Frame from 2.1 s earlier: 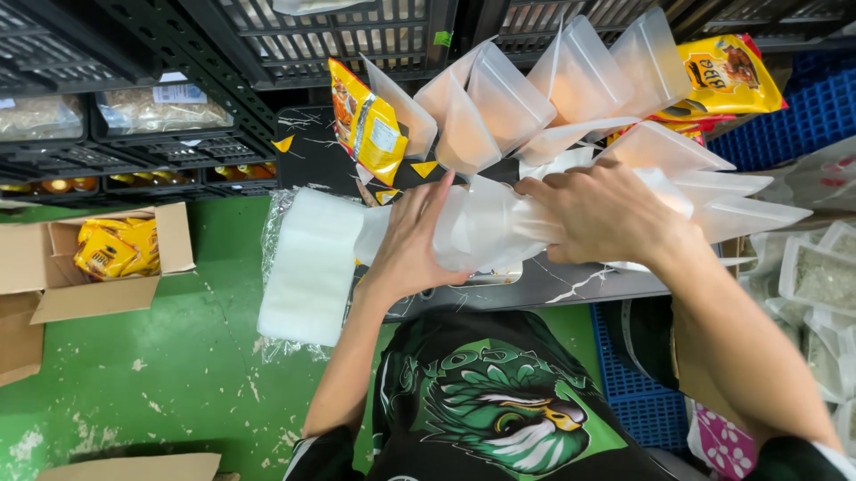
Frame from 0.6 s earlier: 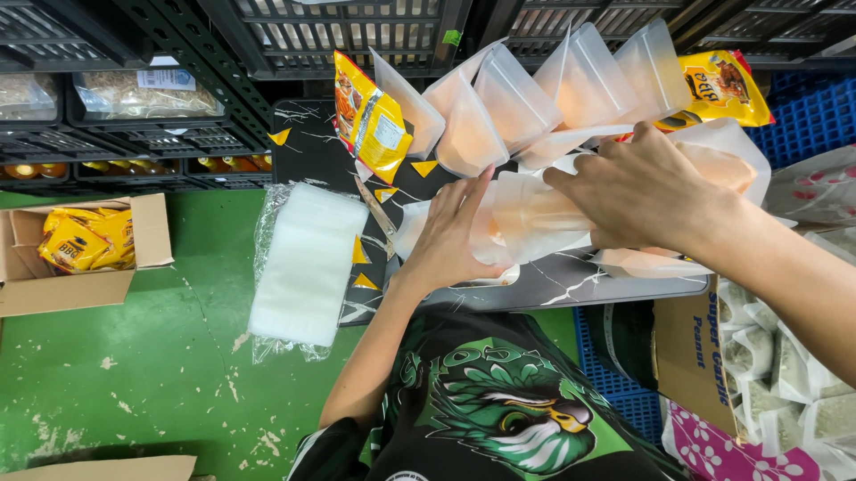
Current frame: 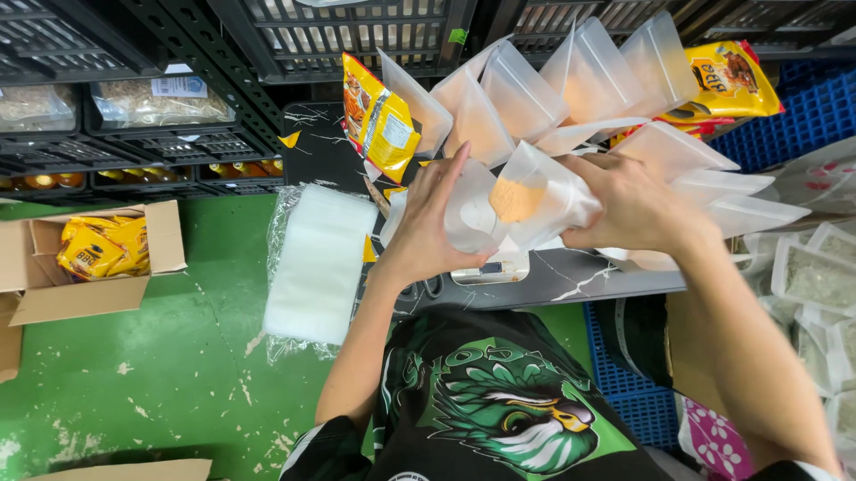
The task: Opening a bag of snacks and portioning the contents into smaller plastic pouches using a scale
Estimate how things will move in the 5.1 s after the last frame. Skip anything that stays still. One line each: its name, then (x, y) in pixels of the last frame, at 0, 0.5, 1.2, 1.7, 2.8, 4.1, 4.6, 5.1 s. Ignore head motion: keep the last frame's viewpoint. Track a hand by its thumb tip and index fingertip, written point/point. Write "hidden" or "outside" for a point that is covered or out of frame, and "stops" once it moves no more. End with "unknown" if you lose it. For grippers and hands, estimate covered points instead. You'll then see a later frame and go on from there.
translucent zip pouch with orange powder: (542, 198) (544, 205) (520, 209) (520, 209) (520, 209) (510, 224) (590, 209) (588, 209)
translucent zip pouch with a little powder: (461, 214) (480, 209) (439, 226) (453, 229) (461, 227) (446, 229) (455, 242) (455, 244)
left hand: (490, 257)/(466, 144) (494, 253)/(478, 148) (469, 260)/(427, 165) (478, 268)/(446, 178) (482, 265)/(455, 181) (467, 270)/(443, 176) (479, 278)/(467, 184) (484, 282)/(468, 189)
right hand: (568, 240)/(555, 166) (492, 239)/(517, 178) (504, 264)/(582, 182) (551, 244)/(597, 189) (566, 236)/(600, 190) (538, 249)/(520, 193) (580, 226)/(533, 193) (581, 228)/(534, 202)

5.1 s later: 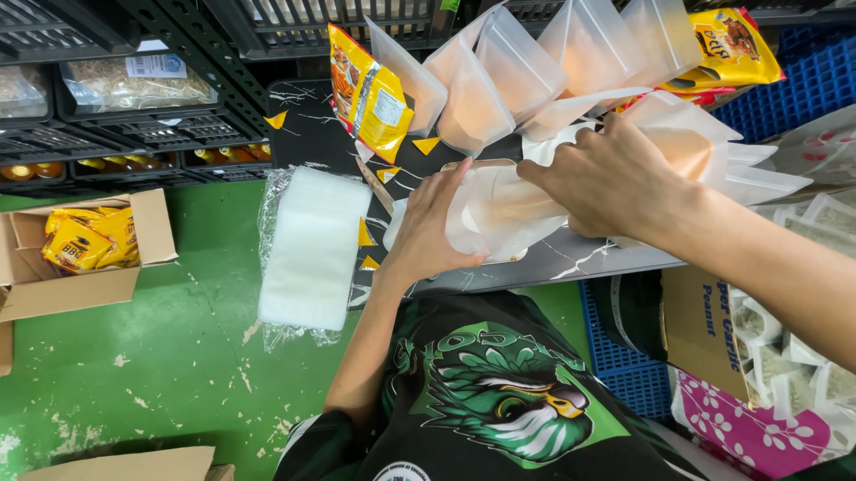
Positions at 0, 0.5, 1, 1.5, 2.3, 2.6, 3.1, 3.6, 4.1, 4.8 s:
translucent zip pouch with orange powder: (595, 176) (607, 172) (605, 169) (577, 184) (526, 191) (518, 194) (516, 194) (516, 194) (517, 186) (579, 163)
translucent zip pouch with a little powder: (457, 218) (461, 217) (462, 215) (460, 213) (478, 199) (457, 196) (441, 206) (442, 208) (442, 203) (450, 209)
left hand: (487, 256)/(470, 158) (494, 258)/(479, 157) (494, 258)/(479, 158) (490, 254)/(474, 154) (495, 239)/(476, 144) (481, 231)/(444, 137) (472, 243)/(422, 158) (468, 245)/(422, 167) (468, 240)/(425, 164) (471, 248)/(444, 160)
right hand: (589, 196)/(538, 171) (595, 189)/(551, 168) (594, 190)/(553, 168) (588, 199)/(537, 164) (496, 236)/(514, 151) (508, 252)/(549, 152) (557, 215)/(576, 161) (559, 216)/(579, 167) (486, 232)/(541, 134) (543, 201)/(515, 144)

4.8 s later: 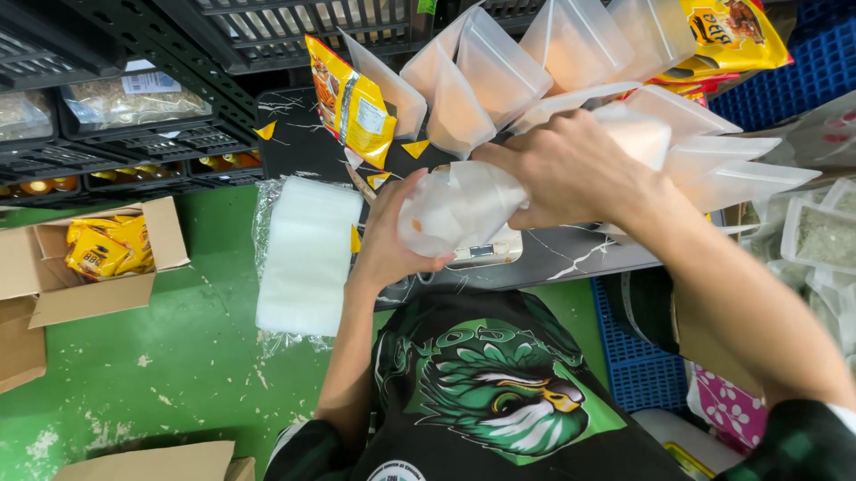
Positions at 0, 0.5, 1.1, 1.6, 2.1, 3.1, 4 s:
translucent zip pouch with orange powder: (555, 171) (620, 133) (625, 138) (632, 136) (625, 150) (518, 194) (506, 197)
translucent zip pouch with a little powder: (428, 220) (452, 219) (453, 216) (456, 217) (451, 218) (448, 209) (455, 209)
left hand: (452, 258)/(419, 171) (475, 259)/(445, 171) (478, 256)/(451, 168) (481, 256)/(453, 168) (476, 256)/(454, 172) (467, 250)/(445, 160) (474, 246)/(451, 161)
right hand: (519, 211)/(487, 154) (528, 200)/(494, 162) (540, 195)/(507, 163) (544, 189)/(519, 165) (535, 199)/(517, 178) (495, 234)/(492, 154) (485, 264)/(525, 149)

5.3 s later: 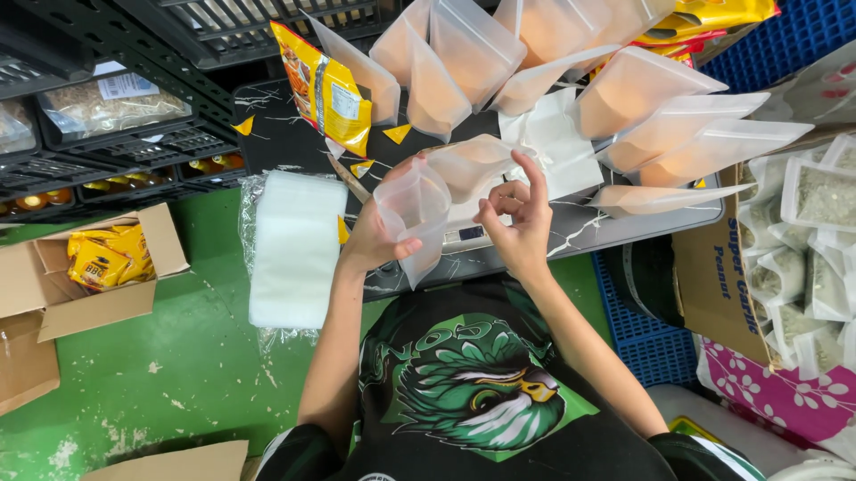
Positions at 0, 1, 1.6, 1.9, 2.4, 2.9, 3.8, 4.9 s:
translucent zip pouch with orange powder: (471, 166) (471, 166) (471, 166) (471, 166) (471, 166) (471, 166) (483, 179) (518, 175)
translucent zip pouch with a little powder: (413, 216) (350, 208) (382, 158) stops
small crumpled white tissue: (536, 156) (536, 156) (536, 157) (535, 157) (535, 158) (571, 123) hidden hidden
left hand: (425, 248)/(420, 160) (383, 236)/(317, 157) (426, 199)/(342, 113) (412, 200)/(378, 178) (447, 226)/(458, 212) (506, 185)/(453, 151) (483, 177)/(468, 161) (505, 148)/(473, 153)
right hand: (484, 203)/(516, 155) (550, 187)/(543, 180) (522, 180)/(528, 146) (510, 169)/(511, 137) (530, 164)/(544, 131) (571, 131)/(564, 113) (507, 165)/(510, 158) (531, 176)/(538, 176)

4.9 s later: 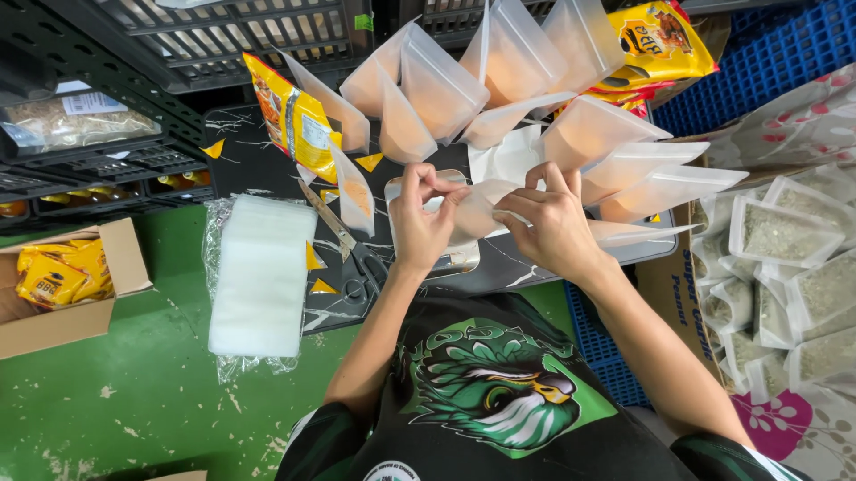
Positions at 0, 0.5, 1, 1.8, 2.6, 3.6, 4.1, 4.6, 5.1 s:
translucent zip pouch with orange powder: (484, 208) (477, 203) (481, 186) (471, 202) (462, 205) (477, 212) (493, 213) (632, 268) (667, 247)
left hand: (468, 186)/(437, 190) (460, 166)/(428, 172) (464, 183)/(444, 164) (461, 211)/(464, 215) (446, 171)/(444, 171) (446, 192)/(447, 190) (484, 233)/(483, 219) (631, 282)/(625, 290) (636, 240)/(628, 244)
right hand: (493, 213)/(501, 213) (522, 241)/(510, 229) (483, 226)/(492, 217) (466, 220)/(477, 215) (488, 234)/(489, 218) (517, 205)/(516, 204) (516, 221)/(514, 229) (640, 284)/(633, 291) (709, 245)/(699, 250)

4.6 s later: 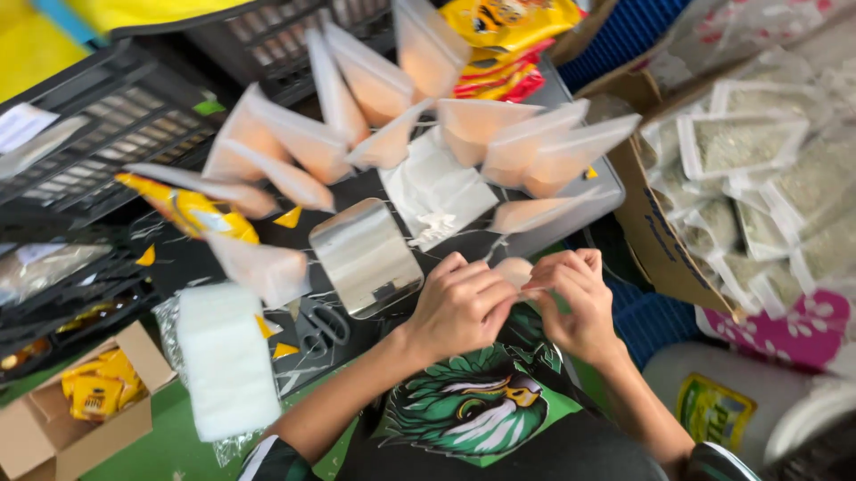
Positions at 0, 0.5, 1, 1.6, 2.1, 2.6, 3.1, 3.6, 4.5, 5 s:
translucent zip pouch with orange powder: (512, 275) (576, 224) (521, 231) (543, 189) stops
translucent zip pouch with a little powder: (263, 270) (263, 270) (263, 270) (263, 270) (263, 270) (263, 270) (263, 270) (267, 265) (272, 255) (353, 251)
opened yellow BBQ bag: (190, 211) (190, 211) (190, 211) (190, 211) (190, 211) (190, 211) (143, 226) (230, 269) (385, 179) (383, 204)
left hand: (512, 291)/(511, 299) (529, 233)/(524, 239) (499, 251)/(481, 217) (501, 238)/(475, 206) (428, 300)/(405, 286) (150, 278)/(138, 263) (113, 242)/(122, 244) (87, 365)/(95, 352) (294, 293)/(178, 238) (381, 278)/(284, 228)
right hand: (523, 289)/(524, 295) (604, 213)/(600, 219) (549, 238)/(573, 192) (604, 183)/(605, 161) (457, 224)/(454, 230) (332, 279)/(318, 289) (343, 274)/(329, 278) (280, 237)/(258, 289) (392, 227)/(390, 216) (390, 260)/(411, 232)

